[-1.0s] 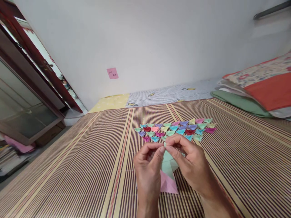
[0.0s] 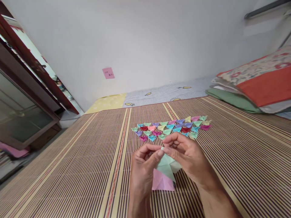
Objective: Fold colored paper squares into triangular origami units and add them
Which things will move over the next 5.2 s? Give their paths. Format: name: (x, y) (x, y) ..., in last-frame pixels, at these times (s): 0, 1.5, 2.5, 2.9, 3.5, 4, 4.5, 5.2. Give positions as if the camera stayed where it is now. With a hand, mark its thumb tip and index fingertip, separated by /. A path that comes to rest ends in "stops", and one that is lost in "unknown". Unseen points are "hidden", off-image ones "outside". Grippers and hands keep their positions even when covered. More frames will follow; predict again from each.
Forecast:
light green origami paper: (166, 164) (171, 160) (159, 134) (165, 134) (170, 135) (165, 141) (161, 142) (157, 143)
left hand: (165, 150)/(161, 151) (164, 150)/(160, 155) (157, 144)/(155, 146) (167, 147)/(163, 150) (175, 149)/(170, 152) (153, 143)/(153, 150) (163, 148)/(156, 144) (157, 146)/(156, 143)
right hand: (162, 147)/(164, 144) (170, 142)/(177, 152) (164, 139)/(165, 140) (164, 139)/(164, 137) (166, 137)/(164, 138) (161, 143)/(162, 145) (159, 145)/(163, 151) (161, 142)/(162, 148)

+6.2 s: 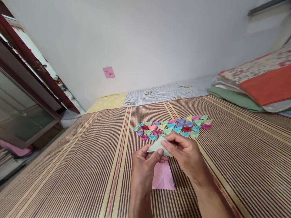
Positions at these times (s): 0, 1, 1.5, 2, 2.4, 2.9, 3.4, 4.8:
light green origami paper: (158, 146) (156, 145) (157, 142) (158, 140) (158, 141) (159, 142) (156, 149) (158, 150)
left hand: (164, 148)/(162, 150) (160, 147)/(156, 153) (158, 147)/(159, 154) (154, 143)/(152, 146) (154, 143)/(152, 147) (154, 143)/(153, 149) (153, 144)/(154, 143) (156, 145)/(158, 148)

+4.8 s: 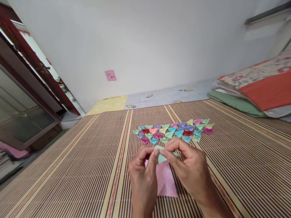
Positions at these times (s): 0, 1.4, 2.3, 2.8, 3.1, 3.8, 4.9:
light green origami paper: (161, 154) (164, 158) (160, 153) (161, 152) (160, 153) (152, 148) (167, 151)
left hand: (158, 149)/(161, 153) (161, 150)/(165, 156) (160, 150)/(158, 153) (159, 149)/(155, 152) (160, 148)/(157, 149) (150, 146)/(148, 149) (167, 150)/(164, 156)
right hand: (162, 149)/(168, 157) (164, 147)/(164, 154) (159, 150)/(163, 156) (178, 137)/(176, 147) (159, 147)/(161, 158) (153, 165)/(163, 172) (170, 139)/(174, 152)

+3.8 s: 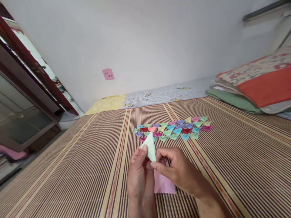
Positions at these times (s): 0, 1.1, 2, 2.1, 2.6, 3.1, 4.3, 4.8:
light green origami paper: (150, 147) (165, 150) (160, 148) (157, 147) (155, 146) (158, 147) (163, 146) (167, 153)
left hand: (148, 145)/(146, 147) (165, 149)/(162, 154) (158, 147)/(157, 151) (156, 146)/(155, 146) (156, 145)/(153, 144) (154, 140)/(158, 145) (154, 149)/(161, 148) (157, 144)/(160, 150)
right hand: (151, 163)/(162, 170) (168, 138)/(172, 150) (180, 133)/(179, 139) (171, 137)/(170, 142) (159, 147)/(157, 149) (162, 146)/(156, 146) (171, 142)/(160, 138) (163, 148)/(159, 147)

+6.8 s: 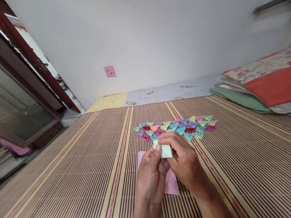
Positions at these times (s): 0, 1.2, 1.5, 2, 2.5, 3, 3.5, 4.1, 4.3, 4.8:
light green origami paper: (164, 150) (157, 143) (152, 144) (155, 143) (154, 147) (155, 151) (158, 155) (167, 173) outside hidden
left hand: (165, 145)/(166, 146) (152, 145)/(152, 147) (151, 143)/(149, 147) (146, 142)/(148, 146) (150, 143)/(145, 140) (150, 144)/(150, 147) (155, 146)/(155, 146) (167, 159)/(164, 162) (192, 207)/(188, 210) unknown
right hand: (164, 144)/(158, 145) (163, 142)/(167, 154) (156, 146)/(163, 157) (159, 144)/(166, 155) (157, 145)/(165, 155) (158, 145)/(155, 147) (160, 145)/(157, 147) (169, 159)/(169, 170) (200, 206)/outside unknown

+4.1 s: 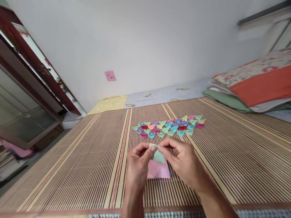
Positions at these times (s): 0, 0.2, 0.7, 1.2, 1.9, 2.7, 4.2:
light green origami paper: (158, 155) (172, 181) hidden hidden hidden hidden hidden
left hand: (157, 145)/(156, 149) (169, 167)/(169, 173) unknown
right hand: (159, 145)/(160, 154) (175, 168)/(173, 179) unknown

